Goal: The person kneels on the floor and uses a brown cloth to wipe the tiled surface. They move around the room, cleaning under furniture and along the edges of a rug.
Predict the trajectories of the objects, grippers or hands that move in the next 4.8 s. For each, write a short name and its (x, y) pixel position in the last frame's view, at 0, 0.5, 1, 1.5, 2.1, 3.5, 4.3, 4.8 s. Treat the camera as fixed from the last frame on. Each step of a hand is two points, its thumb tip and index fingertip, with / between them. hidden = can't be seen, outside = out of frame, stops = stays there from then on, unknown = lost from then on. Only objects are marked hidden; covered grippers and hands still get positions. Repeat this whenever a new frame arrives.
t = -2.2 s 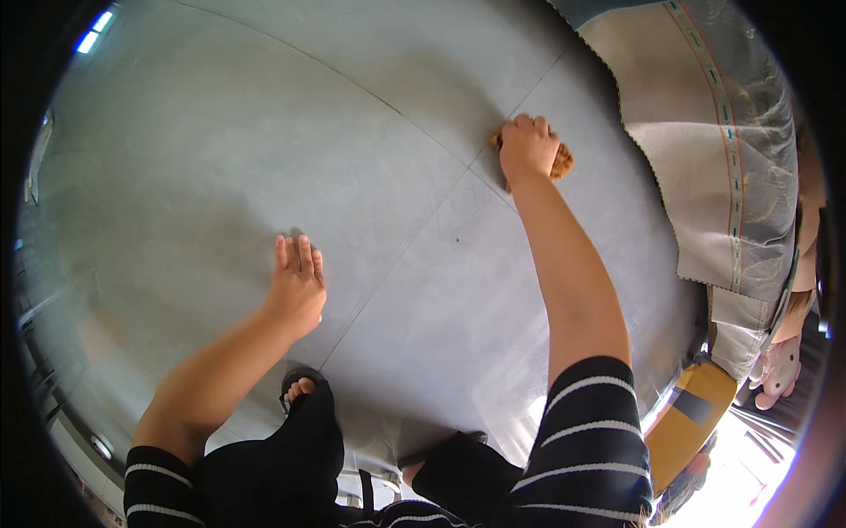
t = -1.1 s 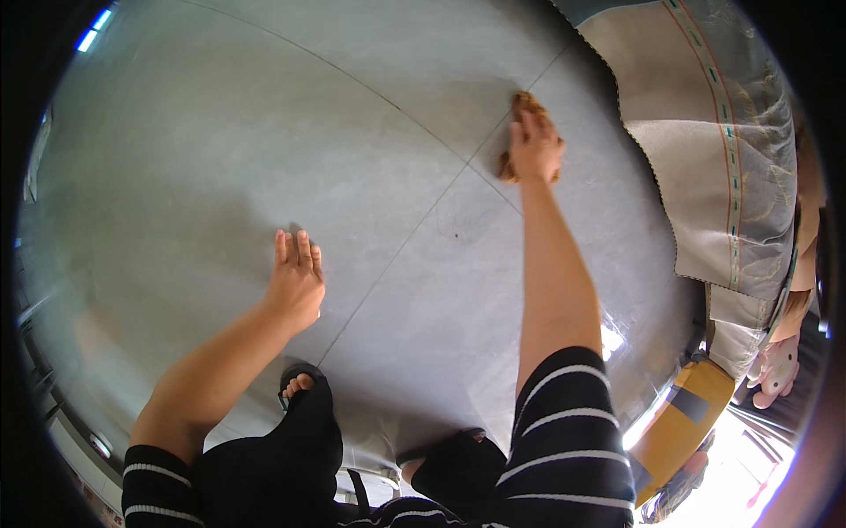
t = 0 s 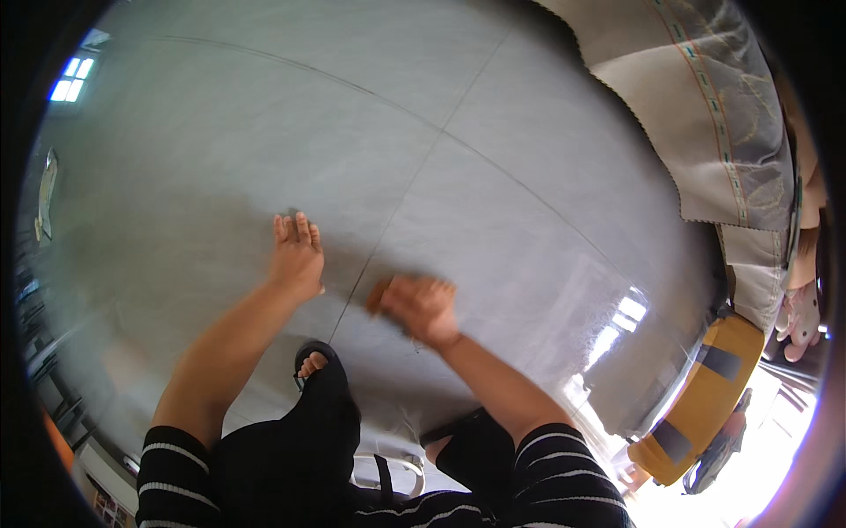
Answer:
brown cloth: (403, 300) (412, 180) (504, 134) (394, 374) (426, 351) (524, 277) (489, 299) (558, 287)
left hand: (315, 288)/(305, 226) (316, 290)/(308, 233) (317, 287)/(309, 226) (296, 307)/(293, 254) (292, 347)/(277, 304) (277, 359)/(250, 317) (345, 383)/(345, 340) (360, 390)/(370, 351)
right hand: (401, 298)/(389, 288) (406, 192)/(394, 176) (476, 140)/(474, 123) (406, 391)/(381, 391) (429, 362)/(421, 352) (515, 280)/(517, 274) (491, 303)/(494, 290) (533, 282)/(551, 268)

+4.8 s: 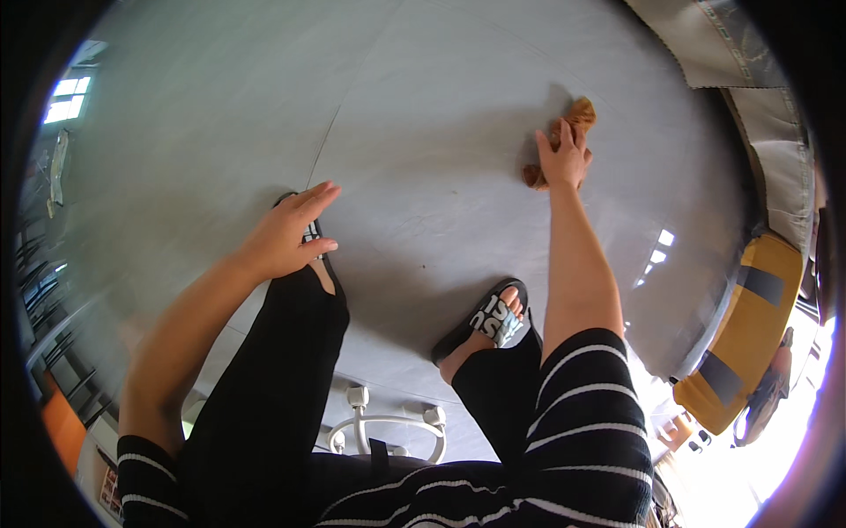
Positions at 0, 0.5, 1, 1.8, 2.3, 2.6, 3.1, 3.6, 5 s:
brown cloth: (564, 143) (407, 239) (513, 247) (579, 280) (574, 254) (416, 256) (590, 321) (546, 300) (591, 300)
left hand: (328, 244)/(337, 189) (342, 225)/(346, 171) (258, 389)/(237, 294) (323, 278)/(313, 231) (348, 311)/(319, 248) (347, 309)/(318, 247) (340, 308)/(312, 248) (340, 309)/(312, 248) (481, 308)/(502, 284)
right hand: (534, 138)/(552, 124) (406, 243)/(395, 231) (516, 230)/(514, 175) (598, 282)/(602, 267) (560, 255)/(569, 242) (426, 276)/(408, 265) (589, 315)/(599, 307) (535, 305)/(547, 293) (591, 302)/(594, 298)

